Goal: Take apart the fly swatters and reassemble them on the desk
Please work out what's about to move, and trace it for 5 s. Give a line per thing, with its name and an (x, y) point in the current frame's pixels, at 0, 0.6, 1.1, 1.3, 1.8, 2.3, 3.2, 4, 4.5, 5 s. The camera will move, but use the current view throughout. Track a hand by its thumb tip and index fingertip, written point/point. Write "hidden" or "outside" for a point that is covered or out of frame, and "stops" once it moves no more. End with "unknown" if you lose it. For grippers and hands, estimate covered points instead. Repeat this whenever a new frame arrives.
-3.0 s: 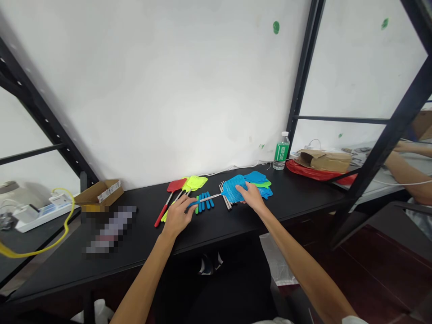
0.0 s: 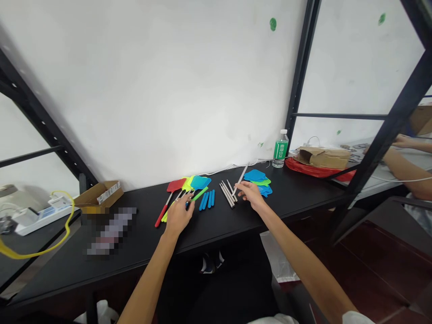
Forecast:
metal rod: (240, 180) (240, 185) (231, 185) (231, 185) (230, 186) (230, 186) (226, 188) (220, 189) (220, 193) (221, 195)
right hand: (236, 184)/(237, 188) (238, 181)/(236, 184) (237, 180)/(232, 182) (236, 180)/(232, 183) (236, 181)/(232, 184) (236, 181)/(232, 184) (229, 184)/(224, 189) (227, 187)/(226, 187) (229, 191)/(229, 192) (228, 191)/(230, 197)

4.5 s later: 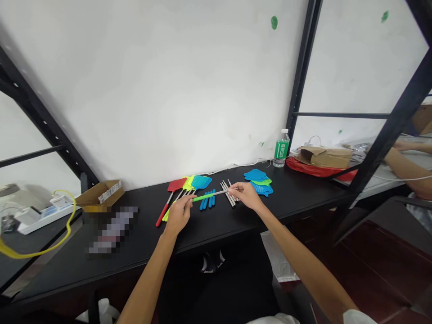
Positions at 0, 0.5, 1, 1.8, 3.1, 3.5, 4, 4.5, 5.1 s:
metal rod: (221, 193) (221, 195) (214, 194) stops
green swatter head: (262, 182) (262, 182) (262, 182) (254, 181) (263, 164) (251, 177) (259, 166) (255, 168) (248, 175)
left hand: (191, 201)/(196, 196) (196, 204)/(200, 199) (200, 205)/(202, 201) stops
right hand: (230, 190)/(229, 191) (229, 191)/(230, 197) (248, 182)/(248, 178) (264, 182)/(265, 183) (271, 169)/(270, 172) (253, 182)/(252, 186) (253, 177)/(255, 180) (250, 177)/(252, 176) (248, 178)/(248, 178)

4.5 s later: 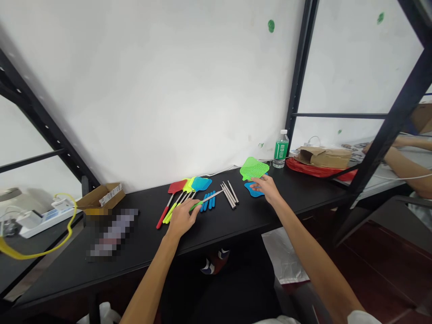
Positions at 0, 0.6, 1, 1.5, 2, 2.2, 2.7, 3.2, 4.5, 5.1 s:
green swatter head: (254, 169) (247, 177) (243, 182) (241, 178) (256, 170) (255, 175) (245, 184) (239, 184) (237, 182) (236, 182)
right hand: (250, 178)/(252, 177) (248, 180)/(248, 179) (245, 185)/(246, 183) (250, 182)/(255, 178) (258, 171)/(257, 173) (260, 170)/(257, 173) (250, 183)/(253, 169) (245, 185)/(245, 174) stops

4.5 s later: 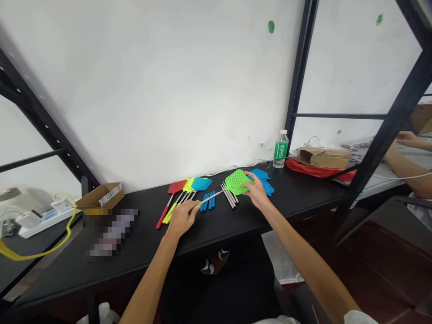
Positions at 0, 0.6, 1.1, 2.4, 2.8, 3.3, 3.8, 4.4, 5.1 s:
green swatter handle: (196, 207) (196, 206) (196, 207) (196, 206) (196, 206) (190, 203) (187, 203) (191, 206) (192, 210)
metal rod: (213, 196) (213, 197) (213, 197) (212, 196) (211, 197) (202, 190) (195, 192) (199, 196) (201, 196)
green swatter head: (237, 182) (236, 182) (235, 184) (233, 183) (231, 186) (218, 176) (206, 177) (209, 183) (211, 184)
left hand: (199, 206)/(202, 203) (200, 207)/(202, 204) (200, 207)/(201, 204) (199, 206)/(202, 202) (198, 207)/(201, 203) (193, 202)/(195, 195) (187, 203)/(189, 198) (191, 205)/(193, 204) (196, 205)/(200, 203)
right hand: (244, 185)/(244, 173) (243, 185)/(243, 172) (240, 186)/(241, 174) (238, 184)/(239, 173) (236, 186)/(236, 177) (235, 187)/(239, 174) (234, 188)/(236, 178) (235, 191)/(233, 183) (236, 195)/(236, 191)

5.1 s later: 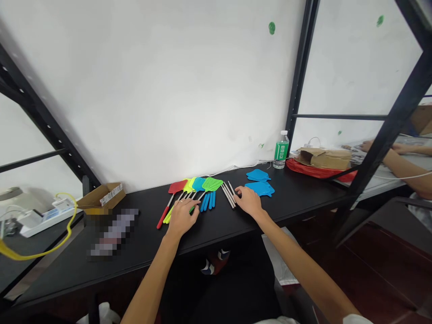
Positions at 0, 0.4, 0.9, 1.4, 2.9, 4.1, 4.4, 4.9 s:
metal rod: (232, 189) (232, 189) (232, 189) (231, 192) (246, 180) (236, 185) stops
right hand: (236, 195)/(236, 191) (235, 197)/(236, 192) (235, 199)/(237, 199) (236, 200)/(238, 201) (245, 180)/(244, 181) (238, 181)/(237, 185) stops

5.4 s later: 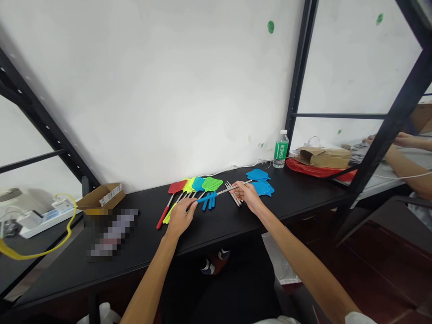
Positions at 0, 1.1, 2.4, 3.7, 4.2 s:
right hand: (237, 181)/(233, 187) (236, 182)/(233, 184) (233, 185)/(230, 187) stops

